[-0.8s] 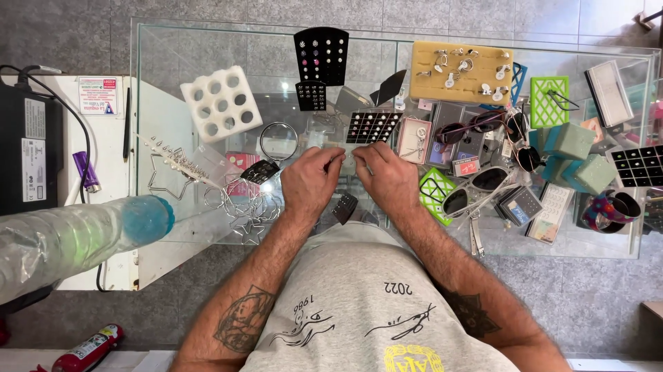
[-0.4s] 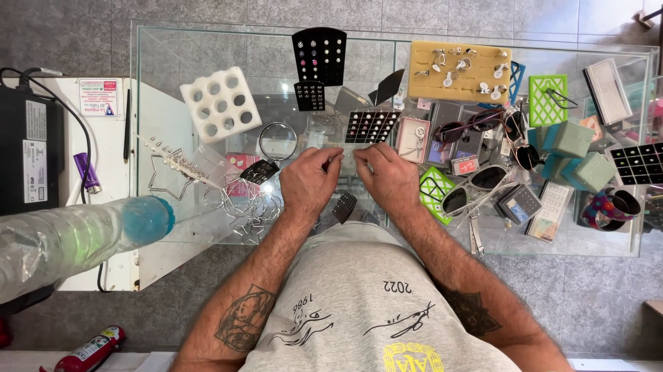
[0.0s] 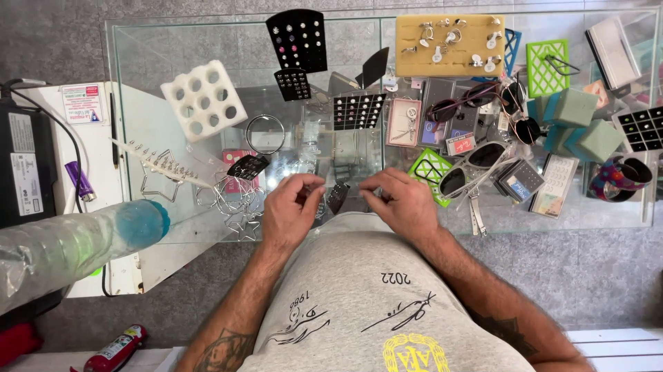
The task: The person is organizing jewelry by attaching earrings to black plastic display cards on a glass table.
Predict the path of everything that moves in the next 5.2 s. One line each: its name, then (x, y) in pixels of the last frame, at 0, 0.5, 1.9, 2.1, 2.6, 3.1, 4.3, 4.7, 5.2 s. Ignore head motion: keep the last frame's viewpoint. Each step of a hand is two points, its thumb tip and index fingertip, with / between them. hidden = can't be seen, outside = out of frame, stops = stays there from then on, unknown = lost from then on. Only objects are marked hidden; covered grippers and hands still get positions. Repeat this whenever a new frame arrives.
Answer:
small black earring display card: (337, 196) (343, 196) (349, 193) (350, 193) (354, 193) (354, 203) (360, 209) (360, 209) (361, 198)
left hand: (319, 190)/(320, 181) (332, 201)/(335, 195) (342, 190)/(341, 186) (341, 189)/(342, 183) (351, 182)/(358, 172) (348, 190)/(350, 184) (351, 200)/(351, 194) (353, 200)/(352, 195) (350, 196)/(348, 192)

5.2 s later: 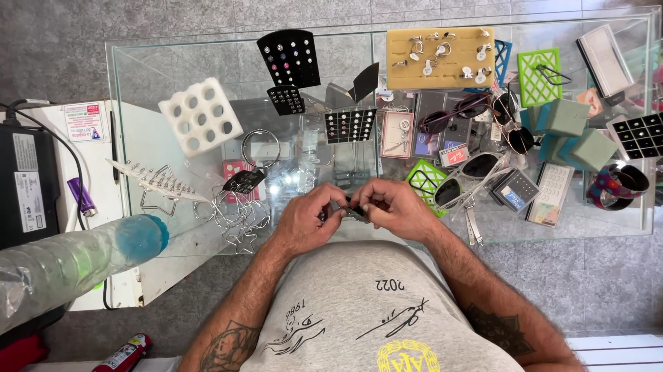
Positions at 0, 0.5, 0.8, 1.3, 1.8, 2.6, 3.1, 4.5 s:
small black earring display card: (355, 210) (354, 205) (356, 207) (356, 208) (351, 211) (346, 209) (343, 215) (337, 216)
left hand: (344, 208)/(342, 205) (336, 205)/(331, 196) (342, 207)/(336, 206) (343, 205)/(338, 204) (339, 206)/(338, 203) (336, 201)/(337, 199) (319, 199)/(318, 197) (315, 191)/(314, 185)
right hand: (364, 208)/(362, 207) (364, 203)/(364, 202) (365, 203)/(364, 202) (365, 205)/(366, 205) (363, 209)/(364, 209) (362, 209)/(362, 209) (357, 213)/(358, 210) (346, 187)/(346, 180)

